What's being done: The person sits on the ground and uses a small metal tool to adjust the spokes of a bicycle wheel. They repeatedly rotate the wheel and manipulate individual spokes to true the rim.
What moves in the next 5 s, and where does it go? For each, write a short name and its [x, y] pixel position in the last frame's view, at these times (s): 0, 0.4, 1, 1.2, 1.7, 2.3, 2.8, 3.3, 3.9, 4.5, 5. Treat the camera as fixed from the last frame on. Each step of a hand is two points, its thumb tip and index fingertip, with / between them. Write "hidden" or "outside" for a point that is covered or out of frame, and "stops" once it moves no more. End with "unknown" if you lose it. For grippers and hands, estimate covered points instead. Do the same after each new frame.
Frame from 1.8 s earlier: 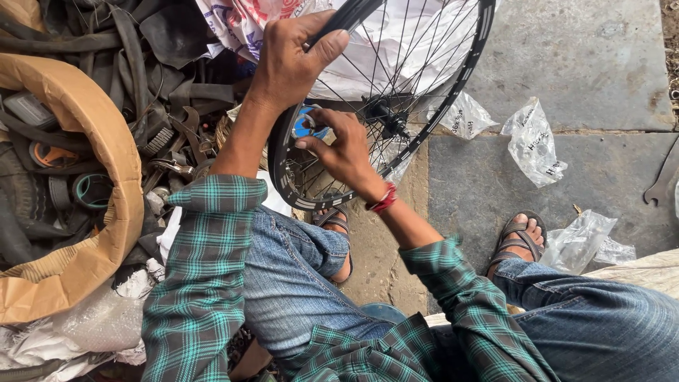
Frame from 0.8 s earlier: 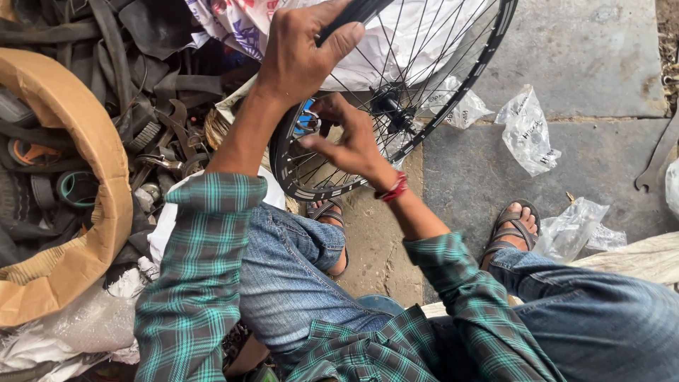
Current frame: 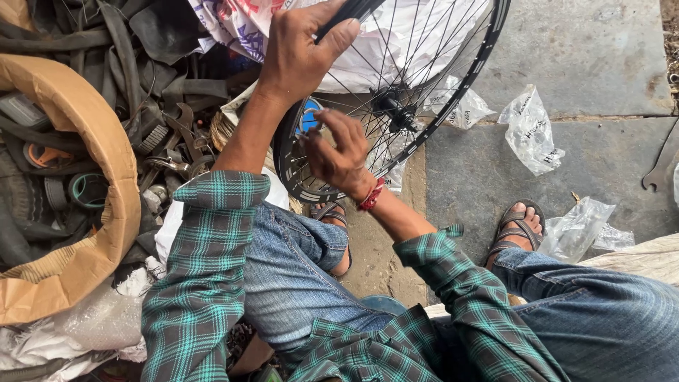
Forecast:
black spoked bicycle wheel: [390, 93] [387, 92] [385, 90] [385, 89] [387, 89] [396, 91] [396, 91] [394, 96] [410, 98] [414, 99] [399, 97]
small round metal spoke wrench: [312, 127] [329, 122] [303, 133] [302, 132] [304, 135] [308, 140] [310, 138] [303, 140] [366, 96] [387, 70] [360, 62]
left hand: [356, 26]/outside [351, 27]/outside [358, 28]/[353, 14] [357, 30]/[351, 15] [357, 31]/[348, 23] [371, 35]/[368, 15] [371, 38]/[369, 14] [358, 36]/[353, 8] [385, 71]/[385, 28] [395, 47]/[399, 19] [365, 34]/[370, 8]
right hand: [310, 133]/[315, 129] [325, 133]/[331, 129] [319, 139]/[309, 130] [315, 139]/[306, 134] [306, 141]/[307, 135] [302, 148]/[305, 130] [306, 136]/[314, 136] [303, 151]/[301, 130] [353, 92]/[354, 84] [379, 54]/[393, 46] [347, 64]/[361, 46]

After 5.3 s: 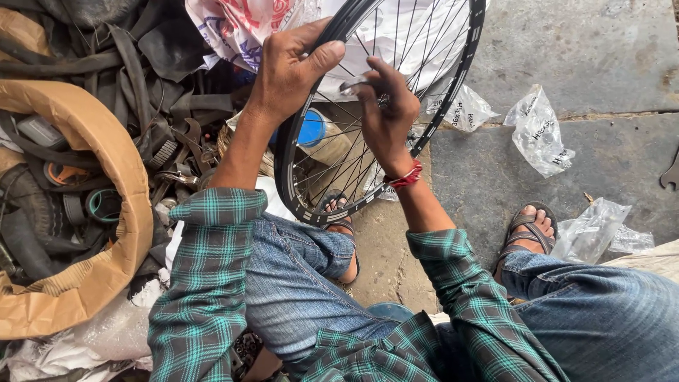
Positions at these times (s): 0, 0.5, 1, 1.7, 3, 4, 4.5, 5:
small round metal spoke wrench: [352, 85] [331, 101] [321, 97] [322, 100] [321, 103] [336, 106] [305, 117] [303, 117]
left hand: [341, 48]/[343, 21] [339, 49]/[340, 23] [337, 50]/[338, 22] [340, 51]/[340, 23] [342, 56]/[346, 28] [332, 47]/[333, 18] stops
right hand: [356, 82]/[364, 67] [343, 94]/[328, 96] [337, 102]/[321, 94] [311, 112]/[319, 111] [332, 106]/[324, 101] [337, 115]/[339, 110] [309, 134]/[310, 125] [303, 133]/[308, 123]

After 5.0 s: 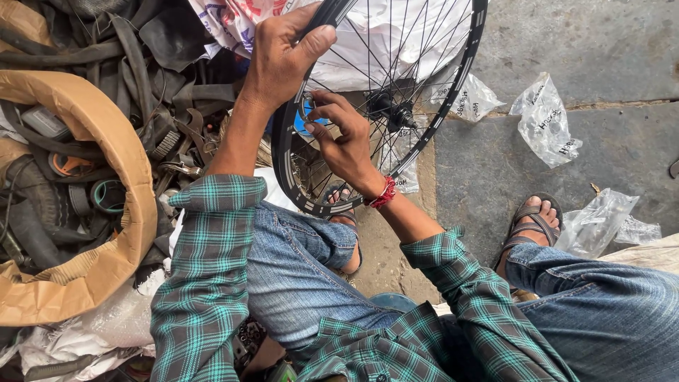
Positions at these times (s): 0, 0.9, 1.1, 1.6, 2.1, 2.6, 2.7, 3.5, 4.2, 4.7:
black spoked bicycle wheel: [384, 98] [386, 97] [387, 97] [384, 95] [397, 97] [397, 98] [394, 97] [401, 97] [403, 98] [388, 99]
left hand: [334, 34]/[335, 9] [336, 37]/[336, 8] [334, 35]/[335, 6] [327, 36]/[328, 6] [343, 47]/[347, 8] [341, 43]/[342, 7] [335, 43]/[337, 9] [342, 46]/[345, 5] [350, 52]/[351, 9] [336, 38]/[334, 10]
right hand: [307, 127]/[312, 117] [304, 116]/[305, 84] [301, 121]/[303, 88] [303, 120]/[308, 108] [301, 123]/[306, 93] [303, 119]/[314, 109] [304, 120]/[312, 112] [306, 117]/[305, 89] [303, 128]/[313, 120] [318, 129]/[321, 121]

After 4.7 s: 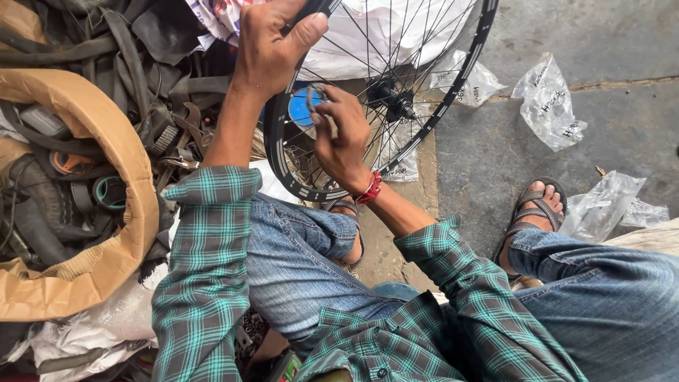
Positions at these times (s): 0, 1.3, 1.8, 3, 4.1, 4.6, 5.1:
small round metal spoke wrench: [312, 101] [300, 119] [293, 114] [298, 117] [301, 115] [297, 112] [303, 110]
left hand: [327, 19]/outside [329, 24]/[317, 32] [314, 14]/[304, 33] [324, 20]/[320, 26] [321, 16]/[302, 36] unknown
right hand: [313, 117]/[316, 109] [304, 118]/[303, 107] [292, 128]/[305, 114] [295, 120]/[306, 105] [298, 126]/[302, 99] [292, 131]/[292, 96] [312, 120]/[318, 111]

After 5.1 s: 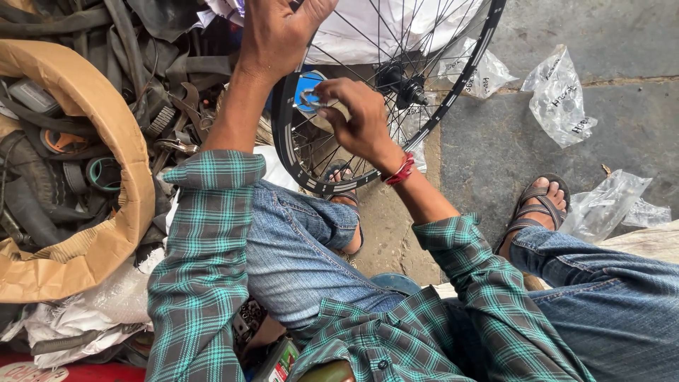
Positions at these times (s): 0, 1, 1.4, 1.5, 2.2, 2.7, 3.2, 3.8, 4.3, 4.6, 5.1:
black spoked bicycle wheel: [393, 74] [397, 75] [398, 76] [400, 77] [401, 76] [398, 85] [407, 84] [405, 84] [405, 84] [393, 83] [390, 84]
small round metal spoke wrench: [312, 99] [305, 120] [306, 123] [304, 122] [307, 126] [339, 60] [347, 56] [342, 51] [343, 64] [360, 82] [350, 95]
left hand: outside/[324, 6] [339, 1]/[314, 29] [339, 2]/[312, 29] [341, 3]/[312, 30] outside/[325, 9] [364, 26]/[350, 29] [362, 16]/outside [355, 17]/outside [360, 17]/outside [345, 10]/outside [350, 14]/outside
right hand: [321, 109]/[327, 100] [323, 133]/[310, 120] [311, 136]/[305, 108] [312, 134]/[306, 103] [305, 141]/[304, 111] [337, 67]/[347, 26] [347, 62]/[360, 67] [326, 61]/[340, 21] [342, 63]/[350, 53] [354, 69]/[362, 65] [352, 84]/[352, 79]

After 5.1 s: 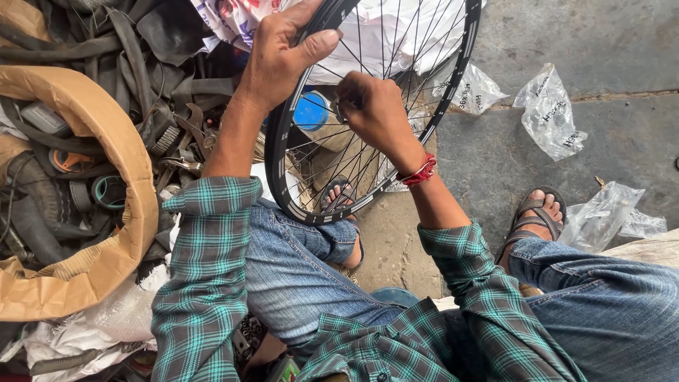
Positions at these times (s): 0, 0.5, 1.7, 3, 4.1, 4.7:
small round metal spoke wrench: [342, 110] [341, 108] [309, 100] [310, 105] [311, 100] [321, 90]
left hand: [336, 37]/[340, 1] [334, 39]/[339, 2] [337, 42]/outside [338, 41]/outside [342, 39]/outside [332, 29]/outside
right hand: [343, 100]/[342, 95] [343, 101]/[343, 98] [324, 104]/[308, 93] [309, 118]/[325, 112] [313, 108]/[307, 83] [334, 84]/[331, 80]

